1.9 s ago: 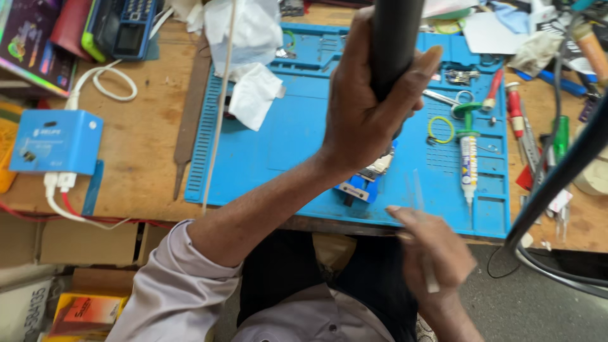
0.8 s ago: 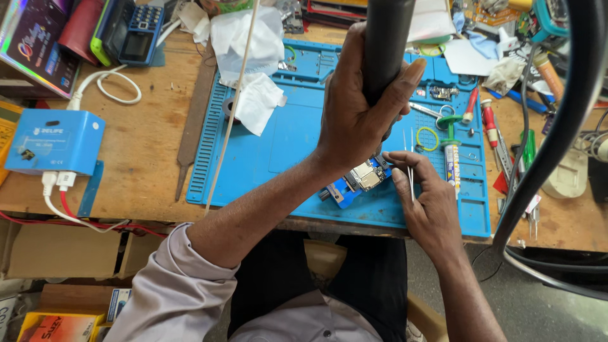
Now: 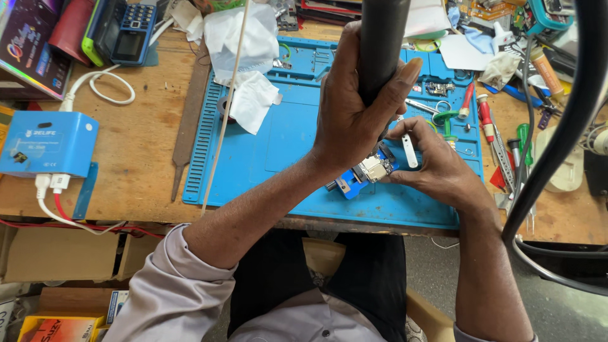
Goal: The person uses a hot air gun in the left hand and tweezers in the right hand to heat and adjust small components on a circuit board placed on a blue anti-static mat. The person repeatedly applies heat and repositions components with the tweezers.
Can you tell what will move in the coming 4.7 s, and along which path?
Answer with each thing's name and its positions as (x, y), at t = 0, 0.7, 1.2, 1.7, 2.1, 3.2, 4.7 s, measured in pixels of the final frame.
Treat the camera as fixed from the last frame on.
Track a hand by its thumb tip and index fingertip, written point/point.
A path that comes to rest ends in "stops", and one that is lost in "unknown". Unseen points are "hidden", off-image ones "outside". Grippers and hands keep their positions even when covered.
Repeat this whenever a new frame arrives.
black hot air gun: (382, 52) (391, 67) (393, 71) stops
steel tweezers: (407, 144) (416, 238) (410, 229) (402, 222) (397, 224) (393, 226) (405, 225)
left hand: (412, 73)/(390, 49) (418, 94)/(401, 71) (419, 99)/(402, 72) (418, 101)/(401, 72) (418, 101)/(402, 73) stops
right hand: (387, 181)/(393, 136) (452, 257)/(414, 219) (394, 215)/(399, 209) (388, 209)/(393, 202) (382, 208)/(388, 199) (377, 210)/(384, 201) (390, 209)/(400, 199)

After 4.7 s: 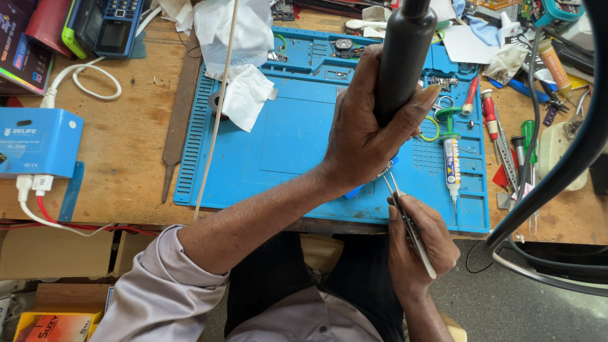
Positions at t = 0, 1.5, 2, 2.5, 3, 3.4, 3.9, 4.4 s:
steel tweezers: (409, 226) (410, 227) (411, 229) (419, 211) (434, 183) (430, 181) (430, 182) (428, 168)
right hand: (393, 209)/(405, 199) (393, 210)/(405, 204) (393, 212)/(407, 206) (395, 197)/(407, 187) (399, 176)/(404, 172) (395, 175)/(401, 171) (394, 176)/(399, 170) (390, 171)/(390, 162)

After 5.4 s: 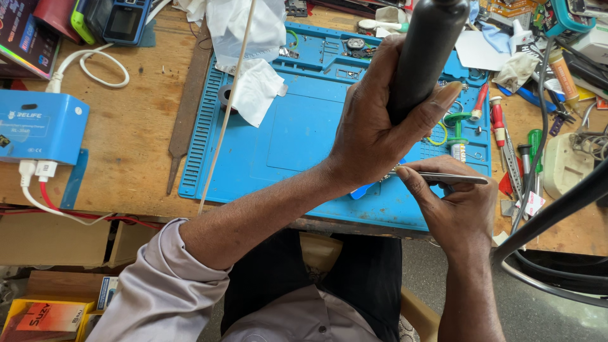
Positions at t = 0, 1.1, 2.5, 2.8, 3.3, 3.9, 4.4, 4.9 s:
black hot air gun: (424, 61) (427, 65) (425, 74) (414, 72) (331, 87) (491, 59) (486, 64) (453, 47)
steel tweezers: (441, 178) (457, 213) (423, 226) (443, 237) (453, 213) (466, 183) stops
left hand: (449, 101)/(427, 70) (449, 105)/(431, 70) (452, 110)/(429, 84) (443, 105)/(424, 75) (371, 98)/(344, 70) (532, 83)/(511, 17) (529, 82)/(512, 40) (494, 62)/(482, 18)
right hand: (400, 171)/(407, 167) (439, 199)/(444, 196) (402, 211)/(412, 205) (420, 216)/(430, 209) (398, 292)/(382, 260) outside (607, 254)/(607, 226) outside

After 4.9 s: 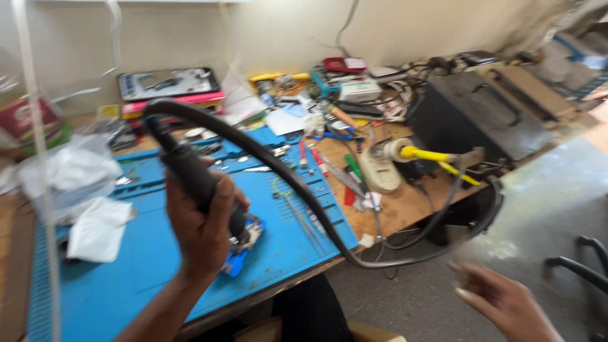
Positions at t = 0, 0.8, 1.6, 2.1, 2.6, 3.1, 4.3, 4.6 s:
black hot air gun: (198, 182) (216, 165) (204, 190) stops
long silver tweezers: hidden (314, 287) (297, 294) (297, 296) (290, 305) stops
left hand: (227, 180)/(207, 161) (244, 177)/(227, 163) (233, 203)/(216, 194) (234, 204)/(216, 195) (233, 205)/(215, 194) (234, 206)/(217, 196) (233, 207)/(216, 197) (233, 206)/(212, 192)
right hand: (465, 297)/(457, 272) (294, 272)/(294, 254) (279, 282)/(279, 272) (279, 284)/(279, 275) (272, 290)/(272, 277) stops

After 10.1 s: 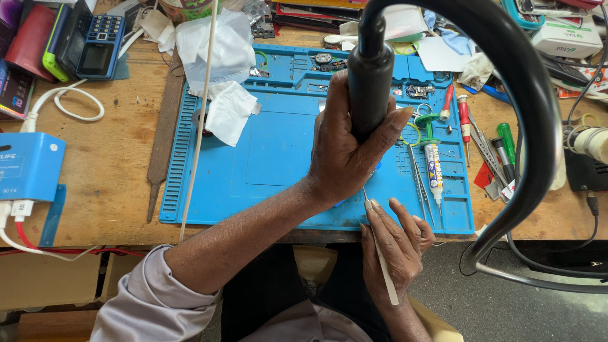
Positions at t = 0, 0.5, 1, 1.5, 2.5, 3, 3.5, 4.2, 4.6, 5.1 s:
black hot air gun: (370, 90) (370, 88) (367, 87) (368, 84) (370, 78) (372, 75) (373, 75) (375, 78) (375, 80) (371, 82)
left hand: (404, 118)/(378, 94) (404, 116)/(378, 93) (402, 114)/(374, 93) (401, 112)/(374, 90) (401, 105)/(376, 84) (400, 104)/(376, 81) (400, 104)/(378, 81) (402, 107)/(381, 83) (403, 110)/(380, 88) (401, 112)/(377, 88)

